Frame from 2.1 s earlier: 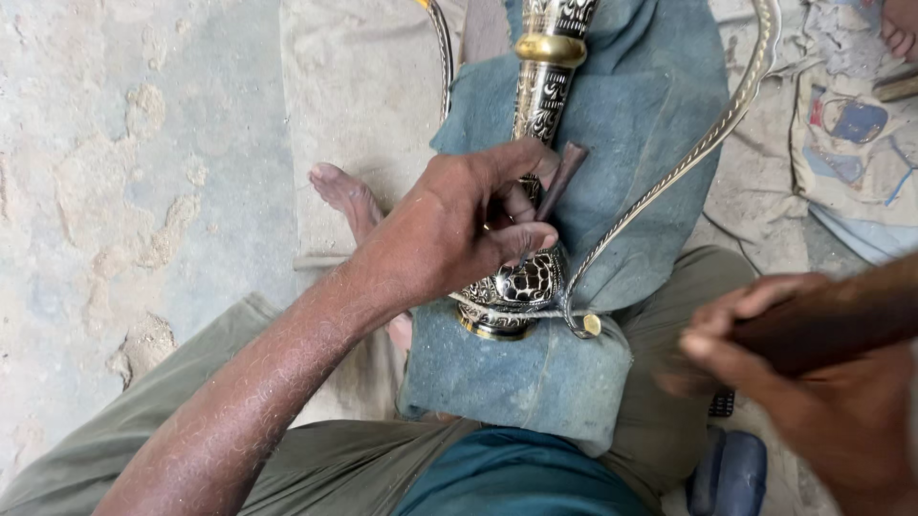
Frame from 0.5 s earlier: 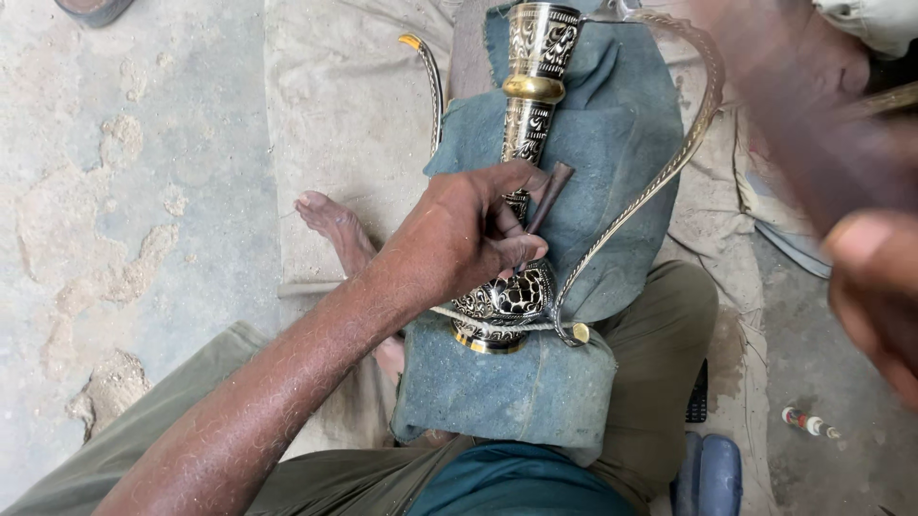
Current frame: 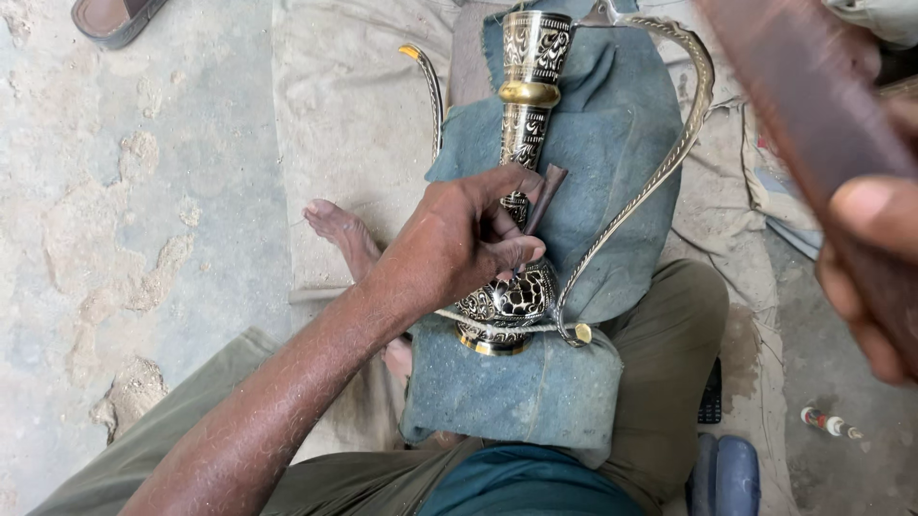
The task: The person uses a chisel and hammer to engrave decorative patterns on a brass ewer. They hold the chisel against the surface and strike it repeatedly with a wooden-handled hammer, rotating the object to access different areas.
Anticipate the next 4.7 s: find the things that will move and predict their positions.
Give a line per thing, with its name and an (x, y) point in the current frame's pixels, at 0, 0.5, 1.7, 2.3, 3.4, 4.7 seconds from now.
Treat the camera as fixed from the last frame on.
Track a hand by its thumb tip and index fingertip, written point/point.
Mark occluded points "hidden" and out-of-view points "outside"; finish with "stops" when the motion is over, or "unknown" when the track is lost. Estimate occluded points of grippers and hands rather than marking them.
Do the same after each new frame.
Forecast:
small metal chisel: (539, 208) (542, 208) (538, 221) (527, 221) (520, 219) (527, 210)
dark wooden mallet stick: (829, 151) (745, 184) (720, 221) (694, 185) (670, 177) (859, 119)
left hand: (537, 252)/(538, 196) (538, 253)/(540, 184) (542, 262)/(540, 206) (536, 253)/(535, 187) (526, 256)/(513, 200) (528, 253)/(523, 192)
right hand: (803, 220)/(804, 192) (800, 246)/(793, 211) (809, 279)/(783, 200) (774, 269)/(756, 206) (770, 253)/(744, 172) (773, 229)/(768, 181)

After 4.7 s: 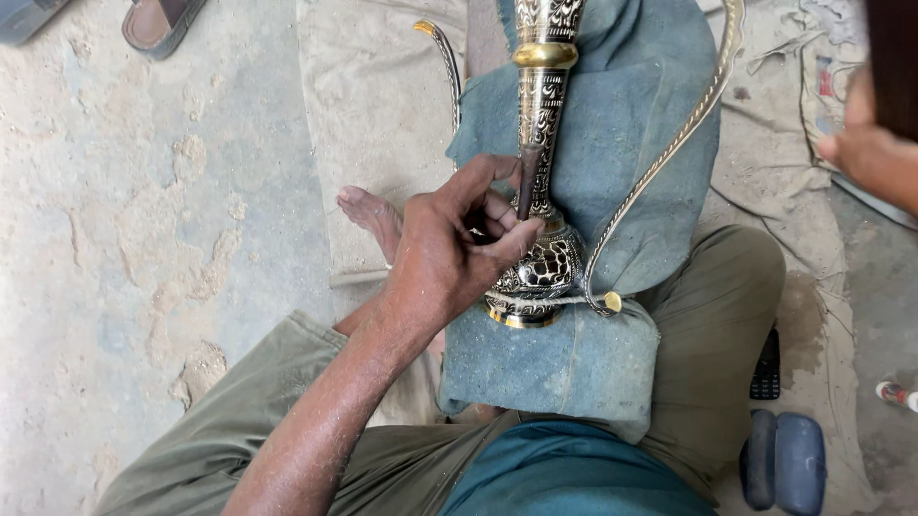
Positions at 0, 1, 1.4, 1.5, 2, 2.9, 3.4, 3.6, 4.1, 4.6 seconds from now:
small metal chisel: (526, 192) (534, 189) (528, 181) (527, 177) (523, 177) (525, 173) (524, 177) (526, 181) (536, 174) (544, 174)
dark wooden mallet stick: (895, 64) (757, 17) (724, 86) outside (737, 15) (795, 15) (717, 88) (894, 13) outside outside
left hand: (531, 235)/(521, 175) (543, 224)/(545, 151) (540, 214)/(533, 160) (537, 213)/(530, 165) (536, 211)/(529, 164) (532, 210)/(526, 164) (533, 212)/(525, 170) (535, 218)/(528, 174) (547, 210)/(546, 155) (549, 218)/(552, 144)
right hand: (805, 194)/(796, 143) (787, 168)/(779, 125) (839, 134)/(810, 88) (848, 144)/(814, 96) (835, 141)/(818, 90) (811, 118)/(761, 59) (818, 154)/(785, 104) (855, 150)/(817, 99) (883, 137)/(907, 108) (870, 182)/(892, 135)

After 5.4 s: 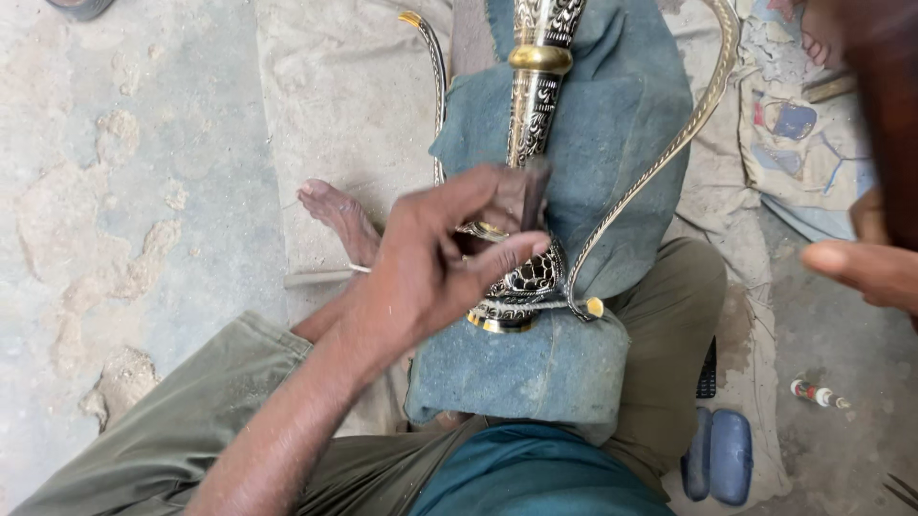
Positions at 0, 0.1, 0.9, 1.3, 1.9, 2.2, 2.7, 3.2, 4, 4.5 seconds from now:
small metal chisel: (532, 201) (517, 246) (502, 277) (505, 275) (508, 273) (510, 272) (521, 271) (521, 280) (506, 257) (527, 241)
dark wooden mallet stick: (886, 107) (898, 320) (663, 241) (644, 255) (636, 246) (673, 198) (682, 234) (691, 259) (828, 321) (771, 154)
left hand: (540, 255)/(535, 205) (538, 284)/(512, 252) (525, 287)/(494, 262) (529, 297)/(509, 277) (531, 282)/(508, 261) (532, 289)/(505, 254) (534, 288)/(515, 249) (534, 287)/(514, 262) (518, 284)/(492, 232) (535, 289)/(525, 220)
right hand: (799, 241)/(811, 206) (797, 241)/(809, 211) (845, 290)/(805, 233) (847, 310)/(796, 235) (834, 304)/(804, 238) (824, 280)/(808, 218) (832, 290)/(807, 240) (842, 286)/(819, 237) (655, 359)/(667, 346) (798, 288)/(798, 235)

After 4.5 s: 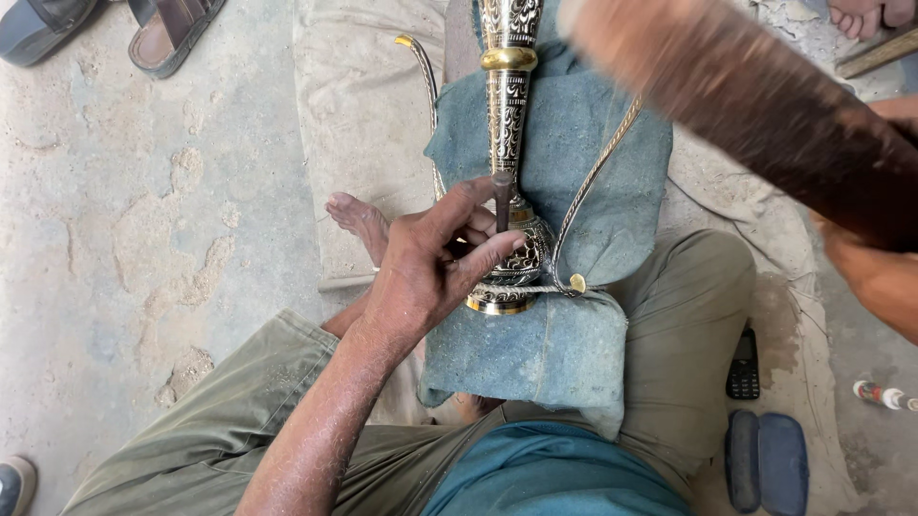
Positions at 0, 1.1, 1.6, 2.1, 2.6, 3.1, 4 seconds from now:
small metal chisel: (502, 208) (506, 210) (508, 211) (509, 215) (510, 216) (512, 214) (338, 256)
dark wooden mallet stick: (753, 107) (708, 152) (849, 98) (688, 183) (698, 142) (791, 107) (782, 292)
left hand: (513, 252)/(500, 189) (515, 246)/(505, 187) (515, 248)/(508, 195) (516, 242)/(510, 193) (517, 243)/(515, 186) (517, 245)/(521, 189) (357, 278)/(345, 272)
right hand: (800, 242)/(791, 187) (805, 209)/(756, 167) (813, 194)/(764, 154) (819, 205)/(760, 168) (815, 205)/(770, 167) (801, 208)/(770, 172) (656, 292)/(716, 255)

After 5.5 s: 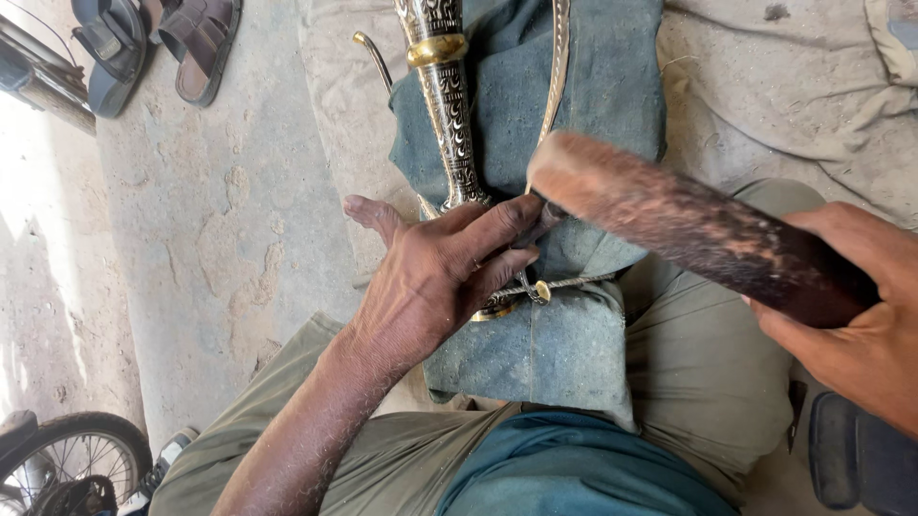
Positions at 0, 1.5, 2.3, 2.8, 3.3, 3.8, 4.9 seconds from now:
small metal chisel: (538, 229) (545, 222) (527, 222) (455, 202) (431, 218) (436, 209) (458, 199)
dark wooden mallet stick: (703, 229) (765, 198) (736, 240) (862, 280) (609, 102) (548, 113) (547, 46)
left hand: (531, 259)/(537, 194) (534, 262)/(547, 199) (531, 253)/(545, 204) (477, 242)/(455, 195) (463, 242)/(420, 200) (465, 231)/(425, 187) (483, 238)/(449, 183)
right hand: (759, 307)/(766, 259) (743, 300)/(772, 270) (752, 327)/(786, 311) (841, 311)/(804, 239) (782, 134)/(751, 88) (720, 98)/(657, 40) (727, 131)/(672, 58)

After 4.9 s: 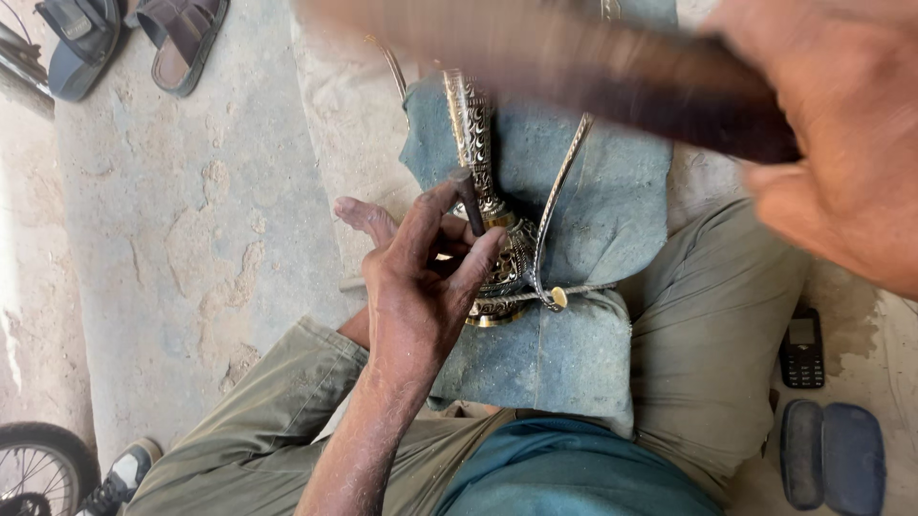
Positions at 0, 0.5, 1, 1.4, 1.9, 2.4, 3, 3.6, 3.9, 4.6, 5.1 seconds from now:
small metal chisel: (472, 205) (480, 211) (482, 209) (494, 220) (497, 214) (503, 226) (516, 210) (526, 225) (531, 225) (548, 234) (556, 242)
dark wooden mallet stick: (567, 60) (617, 147) (617, 130) (637, 159) (632, 109) (754, 256) outside (825, 206) outside outside (885, 302)
left hand: (494, 244)/(463, 188) (500, 246)/(473, 187) (497, 251)/(476, 194) (504, 257)/(488, 197) (504, 255)/(491, 196) (505, 272)/(505, 196) (512, 262)/(523, 188) (518, 264)/(528, 191) (517, 274)/(536, 202) (527, 276)/(562, 200) (530, 282)/(578, 209)
right hand: (734, 150)/(687, 79) (764, 167)/(701, 112) (752, 168)/(706, 115) (774, 177)/(716, 136) (820, 191)/(778, 143) (594, 337)/(629, 279) (812, 276)/(859, 246) (842, 333)/(876, 284) (829, 356)/(858, 316) (853, 390)/(891, 347) (862, 395)/(912, 375)

